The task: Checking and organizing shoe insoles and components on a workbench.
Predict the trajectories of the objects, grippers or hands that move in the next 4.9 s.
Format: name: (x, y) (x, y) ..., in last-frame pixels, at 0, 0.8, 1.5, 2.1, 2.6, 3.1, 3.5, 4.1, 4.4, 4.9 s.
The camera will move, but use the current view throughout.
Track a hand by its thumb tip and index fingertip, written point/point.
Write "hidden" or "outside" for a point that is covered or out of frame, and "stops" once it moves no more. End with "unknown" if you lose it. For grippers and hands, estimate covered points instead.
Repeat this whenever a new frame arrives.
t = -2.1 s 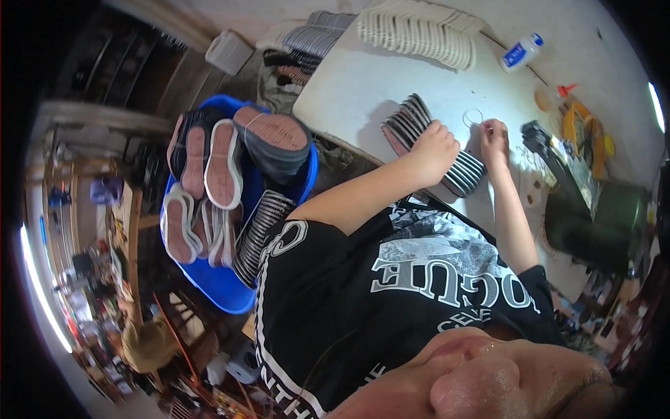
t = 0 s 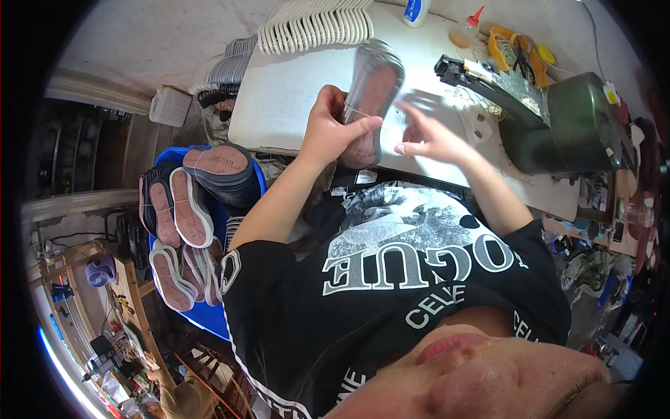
small stack of black-edged insoles: (370, 103) (392, 87) (410, 118) (381, 146) (380, 115) (326, 134) (308, 203) hidden hidden hidden
thin rubber band: (362, 113) (377, 117) (397, 135) (362, 148) (351, 127) (338, 167) hidden hidden hidden hidden
thin rubber band: hidden (448, 108) (416, 111) (372, 124) hidden hidden hidden hidden hidden hidden
long bundle of black-edged insoles: (234, 227) (234, 227) (234, 227) (234, 227) (234, 227) (234, 227) (234, 227) (234, 227) (234, 227) (242, 257)
left hand: (380, 130)/(349, 109) (408, 125)/(369, 85) (413, 141)/(398, 100) (384, 166)/(360, 119) (367, 138)/(350, 96) (354, 175)/(315, 139) (315, 234)/(293, 220) (310, 153)/(287, 152) (248, 242)/(256, 236) (222, 271)/(240, 265)
right hand: (399, 153)/(397, 113) (427, 136)/(434, 62) (423, 129)/(407, 74) (392, 100)/(372, 99) (381, 147)/(364, 125) (356, 166)/(338, 123) (379, 161)/(368, 146) (382, 158)/(377, 152) (364, 149)/(362, 146) (262, 215)/(255, 190)

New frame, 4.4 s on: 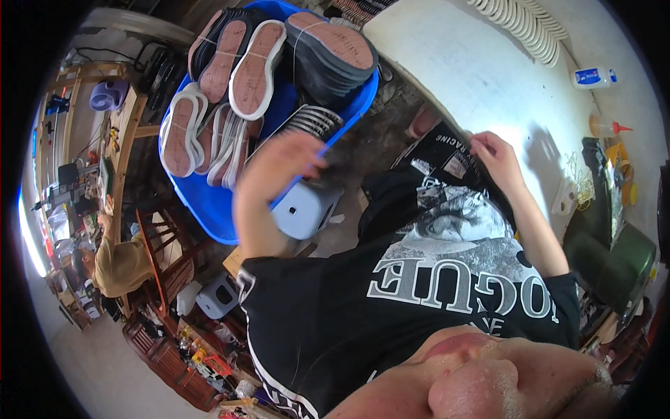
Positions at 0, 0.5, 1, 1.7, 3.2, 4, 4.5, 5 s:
large stack of pink insoles with dark edges: (330, 58) (330, 58) (345, 53) (345, 64) (502, 93) (499, 110) (503, 102) (495, 96)
long bundle of black-edged insoles: (306, 126) (290, 161) (298, 151) (298, 151) (298, 151) (298, 151) hidden hidden
white bundle tie band: (304, 31) (304, 31) (304, 31) (322, 39) (530, 80) (526, 83) (558, 102) hidden
left hand: (312, 150)/(322, 150) (242, 160)/(263, 164) (285, 109)/(280, 119) (294, 63)/(311, 77) (473, 45)/(476, 48) (495, 106)/(466, 61) (534, 177)/(550, 159) (519, 165)/(551, 122)
right hand: (476, 145)/(472, 140) (344, 132)/(348, 102) (374, 56)/(384, 35) (367, 82)/(378, 48) (475, 95)/(509, 74) (485, 26)/(478, 21) (550, 89)/(550, 89) (551, 145)/(558, 157)

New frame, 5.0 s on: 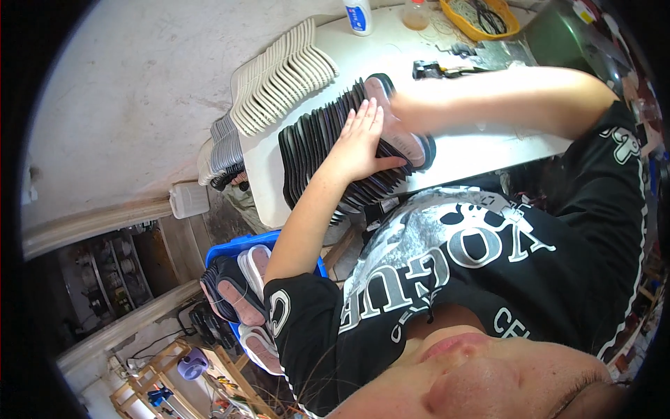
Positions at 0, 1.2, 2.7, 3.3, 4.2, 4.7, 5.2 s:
large stack of pink insoles with dark edges: (340, 152) (327, 152) (396, 109) stops
pink insole with dark edge: (400, 123) (385, 125) (429, 87) (440, 82) (424, 74) (391, 71) (415, 94)
left hand: (400, 165)/(376, 107) (387, 173)/(376, 120) (438, 82)/(422, 68) (433, 51)/(422, 51) (426, 79)/(415, 29) (406, 73)/(388, 60) (424, 93)/(409, 81)
right hand: (392, 128)/(409, 117) (388, 141)/(393, 143) (450, 109)/(460, 128) (469, 113)/(453, 116) (449, 98)/(435, 109) (457, 101)/(457, 92) (450, 100)/(451, 95)

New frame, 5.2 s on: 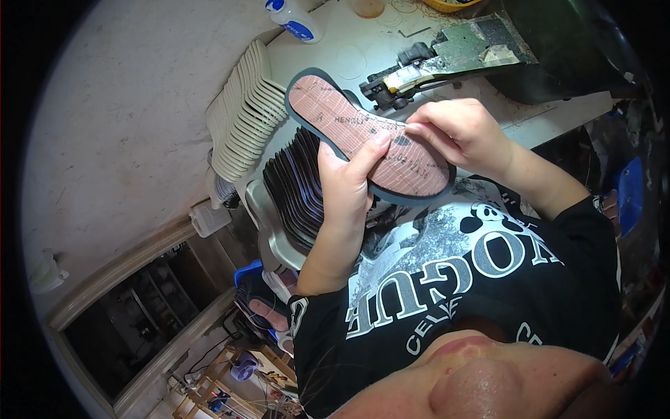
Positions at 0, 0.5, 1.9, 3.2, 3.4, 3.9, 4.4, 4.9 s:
pink insole with dark edge: (368, 139) (374, 103) (385, 103) (394, 123) (394, 120) (388, 106) (385, 78) (388, 93)
left hand: (379, 136)/(360, 119) (367, 86)/(356, 77) (402, 106)/(389, 91) (383, 83)/(372, 116) (383, 93)/(366, 118) (364, 68)/(342, 99) (376, 50)/(353, 24) (396, 88)/(378, 82)
right hand: (413, 136)/(416, 125) (416, 160)/(398, 160) (440, 124)/(410, 137) (393, 118)/(384, 117) (391, 102)/(389, 107) (421, 157)/(409, 171) (416, 109)/(393, 126) (424, 90)/(402, 114)

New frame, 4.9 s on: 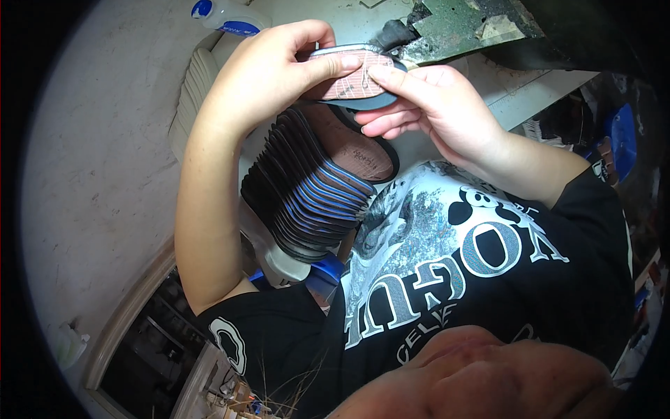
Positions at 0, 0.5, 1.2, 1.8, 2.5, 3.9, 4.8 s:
pink insole with dark edge: (340, 79) (332, 149) (377, 106) (304, 161) (323, 161) (393, 159) (383, 156)
pink insole with dark edge: (349, 145) (349, 145) (349, 145) (349, 145) (349, 145) (349, 145) (325, 165)
left hand: (350, 70)/(328, 66) (331, 61)/(325, 94) (319, 52)/(302, 107) (268, 113)/(293, 110) (288, 119)/(300, 122) (248, 147)/(268, 143) (317, 175)/(263, 157)
right hand: (382, 68)/(362, 99) (352, 63)/(348, 84) (424, 127)/(410, 131) (349, 142)/(352, 127) (363, 123)/(375, 121) (450, 172)/(460, 158) (395, 195)/(377, 174)

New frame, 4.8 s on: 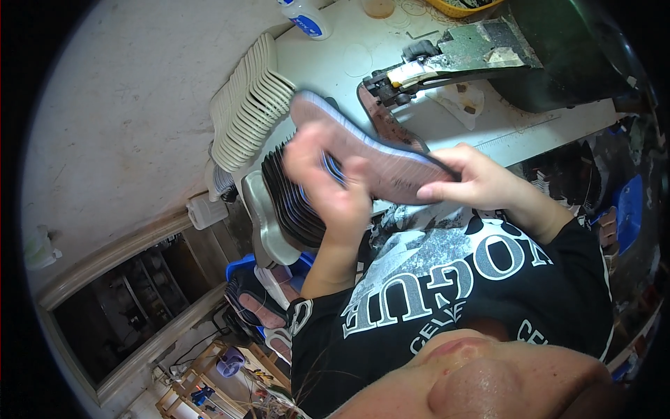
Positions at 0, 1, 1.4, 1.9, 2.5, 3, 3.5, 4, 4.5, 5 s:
pink insole with dark edge: (372, 157) (379, 127) (390, 109) (401, 106) (393, 97) (386, 97) (372, 126) (404, 123) (401, 110) (394, 78)
left hand: (367, 159)/(322, 130) (392, 110)/(358, 82) (372, 58)/(355, 53) (382, 49)/(372, 55) (393, 104)/(399, 66) (399, 89)/(382, 79) (394, 85)/(371, 101) (397, 87)/(378, 124) (387, 82)/(367, 106) (382, 36)/(351, 5)
right hand: (426, 201)/(412, 182) (399, 155)/(408, 166) (423, 136)/(407, 144) (431, 169)/(416, 173) (409, 122)/(391, 138) (424, 96)/(399, 117) (419, 79)/(405, 98) (415, 111)/(414, 126) (436, 189)/(432, 198) (420, 122)/(409, 143)

